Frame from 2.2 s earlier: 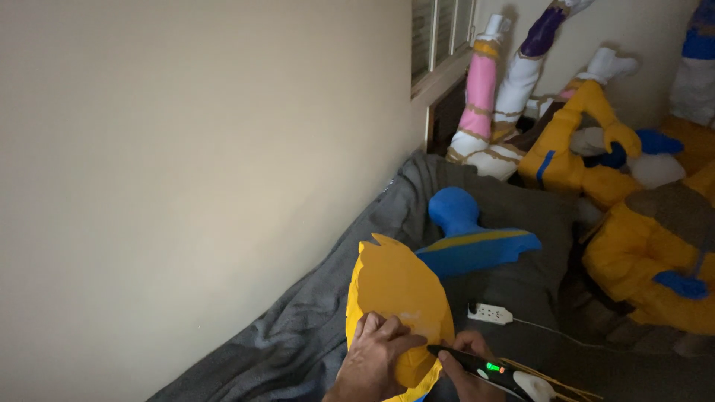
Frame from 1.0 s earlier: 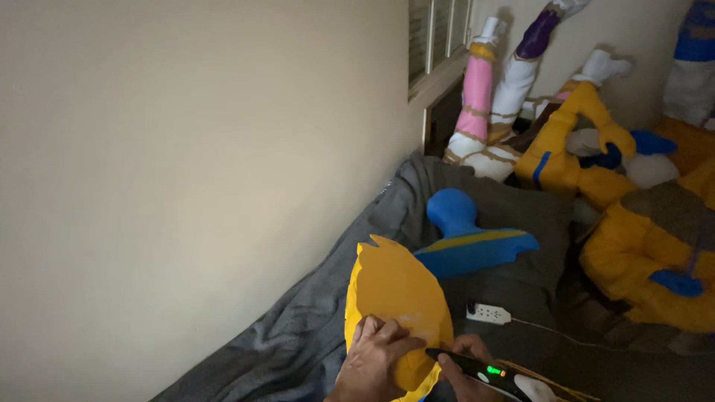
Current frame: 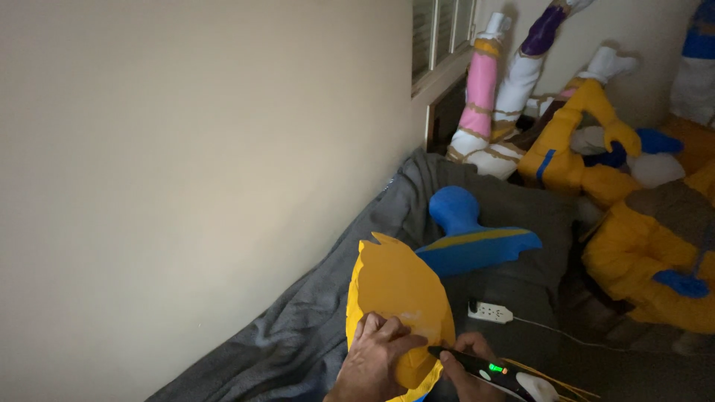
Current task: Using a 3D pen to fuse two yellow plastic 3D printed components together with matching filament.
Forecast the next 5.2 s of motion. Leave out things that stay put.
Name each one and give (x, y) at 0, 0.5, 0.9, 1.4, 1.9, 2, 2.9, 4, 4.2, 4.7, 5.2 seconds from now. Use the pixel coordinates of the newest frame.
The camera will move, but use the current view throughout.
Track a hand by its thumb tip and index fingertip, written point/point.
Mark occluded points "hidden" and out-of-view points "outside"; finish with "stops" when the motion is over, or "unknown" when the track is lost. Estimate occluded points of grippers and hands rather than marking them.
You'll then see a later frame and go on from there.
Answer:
yellow and blue 3D printed torso: (400, 317) (399, 318) (399, 318) (400, 318) (399, 318) (399, 318) (398, 318) (392, 322) (390, 322) stops
black and white 3D pen with yellow filament: (495, 373) (489, 374) (494, 374) (497, 374) (488, 376) (488, 376) (499, 371) (482, 367) stops
left hand: (405, 378)/(424, 342) (407, 378)/(424, 343) (410, 374)/(425, 343) (406, 378)/(424, 343) (408, 376)/(424, 343) (409, 379)/(424, 342) (401, 385)/(425, 346) (384, 389)/(414, 352) (386, 381)/(416, 357) (385, 376)/(413, 357) (386, 374)/(412, 352)
right hand: (445, 352)/(455, 349) (439, 355)/(449, 351) (444, 353)/(454, 352) (448, 353)/(459, 349) (438, 355)/(449, 351) (437, 355)/(448, 349) (450, 347)/(461, 347) (437, 345)/(447, 343) (435, 349)/(443, 347) stops

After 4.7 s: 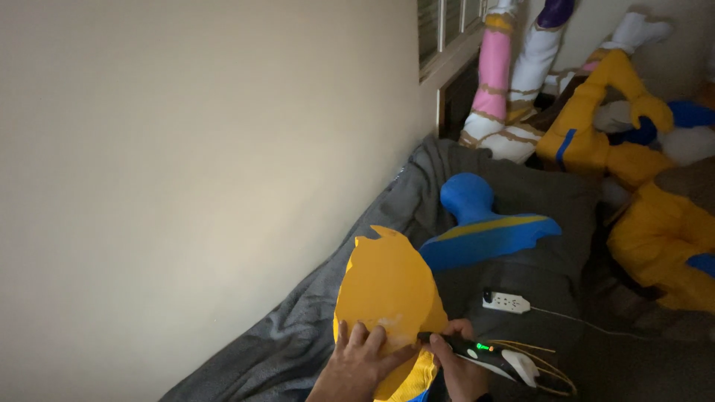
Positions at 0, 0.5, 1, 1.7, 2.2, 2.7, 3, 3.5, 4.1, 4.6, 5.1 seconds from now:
yellow and blue 3D printed torso: (390, 314) (388, 316) (388, 318) (391, 316) (392, 314) (395, 327) (400, 345) (403, 337) (397, 329) stops
black and white 3D pen with yellow filament: (481, 354) (482, 356) (483, 363) (484, 364) (490, 360) (530, 346) (543, 340) (552, 334) (537, 310) (531, 312) (517, 318)
left hand: (386, 367)/(414, 347) (388, 365)/(413, 342) (386, 370)/(410, 342) (370, 390)/(396, 341) (355, 346)/(368, 319) (392, 338)/(392, 314) (415, 350)/(408, 304) (418, 322)/(401, 283) (422, 320)/(402, 280) (423, 321)/(402, 280) (425, 320)/(410, 280)
right hand: (434, 337)/(444, 336) (436, 339)/(445, 336) (436, 342)/(445, 341) (433, 347)/(442, 347) (439, 344)/(448, 340) (479, 326)/(484, 325) (490, 323)/(492, 321) (492, 306)/(499, 301) (481, 287)/(493, 288) (475, 289)/(488, 288) (465, 294)/(479, 290)

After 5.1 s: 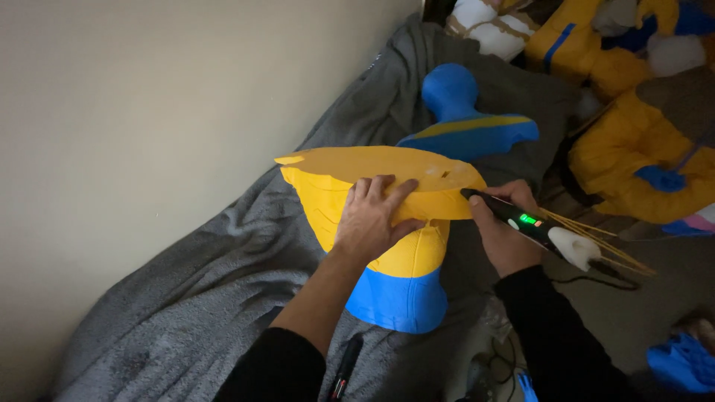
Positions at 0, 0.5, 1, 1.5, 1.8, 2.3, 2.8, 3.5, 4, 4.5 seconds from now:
black and white 3D pen with yellow filament: (530, 227) (518, 231) (505, 234) (506, 238) (518, 238) (537, 232) (554, 218) (561, 201) (561, 206) (558, 208)
right hand: (474, 200)/(490, 196) (464, 204)/(483, 199) (455, 206)/(474, 199) (453, 209)/(474, 200) (465, 208)/(488, 201) (485, 203)/(501, 200) (497, 195)/(508, 196) (504, 186)/(511, 187) (501, 191)/(508, 195) (496, 196)/(504, 196)

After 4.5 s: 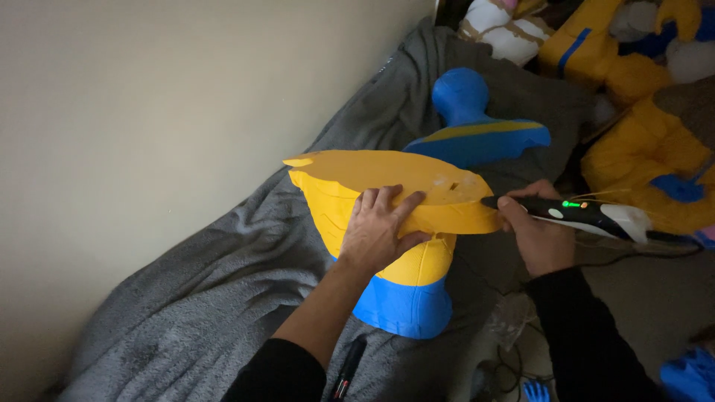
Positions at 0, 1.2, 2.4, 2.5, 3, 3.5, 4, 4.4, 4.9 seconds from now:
black and white 3D pen with yellow filament: (566, 214) (572, 201) (573, 210) (572, 210) (561, 221) (549, 231) (539, 236) (531, 239) (534, 240)
right hand: (502, 201)/(512, 201) (512, 190)/(519, 194) (510, 196)/(518, 197) (510, 197)/(517, 198) (497, 206)/(511, 204) (487, 210)/(503, 207) (479, 216)/(498, 210) stops

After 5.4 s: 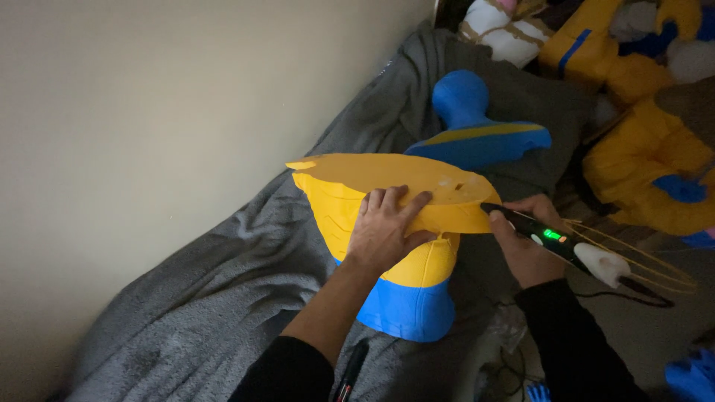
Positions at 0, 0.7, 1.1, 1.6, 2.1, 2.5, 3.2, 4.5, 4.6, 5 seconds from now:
black and white 3D pen with yellow filament: (553, 242) (550, 246) (538, 248) (529, 253) (543, 251) (555, 244) (559, 236) (524, 246) (525, 247) (539, 247)
left hand: (434, 237)/(428, 193) (433, 239)/(440, 193) (433, 239)/(439, 191) (432, 239)/(440, 194) (433, 240)/(447, 193) stops
right hand: (493, 214)/(510, 210) (492, 216)/(510, 211) (482, 219)/(502, 211) (474, 224)/(495, 215) (486, 220)/(506, 212) (498, 217)/(512, 214) (500, 214)/(513, 212) (469, 221)/(490, 215) (470, 222)/(491, 215) (481, 221)/(501, 214)

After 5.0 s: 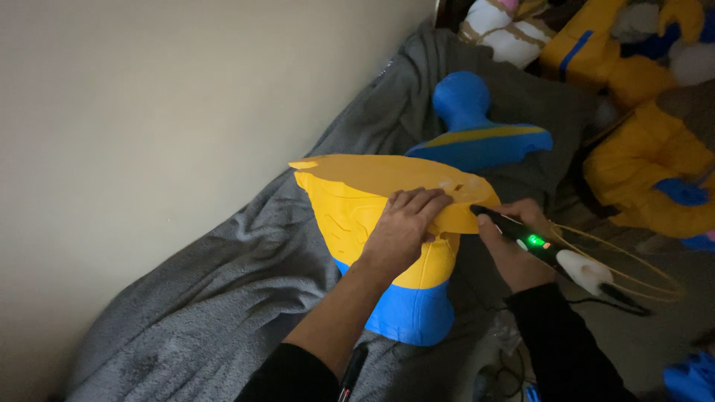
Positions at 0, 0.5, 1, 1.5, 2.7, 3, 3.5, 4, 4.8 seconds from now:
yellow and blue 3D printed torso: (394, 241) (395, 242) (393, 241) (392, 241) (398, 239) (409, 242) (433, 255) (422, 249) (383, 247)
black and white 3D pen with yellow filament: (538, 247) (557, 243) (561, 237) (556, 238) (532, 248) (558, 272) (625, 318) (631, 246) (504, 174)
left hand: (433, 240)/(449, 198) (452, 238)/(454, 197) (461, 213)/(450, 200) (461, 211)/(447, 199) (442, 237)/(441, 198) (479, 266)/(454, 217) (371, 207)/(361, 182) (326, 221)/(317, 203) (321, 289)/(287, 251)
right hand: (480, 222)/(500, 214) (497, 216)/(512, 213) (502, 212)/(513, 212) (497, 214)/(508, 214) (476, 223)/(493, 219) (511, 228)/(529, 219) (587, 262)/(574, 264) (585, 205)/(564, 209) (459, 154)/(468, 151)

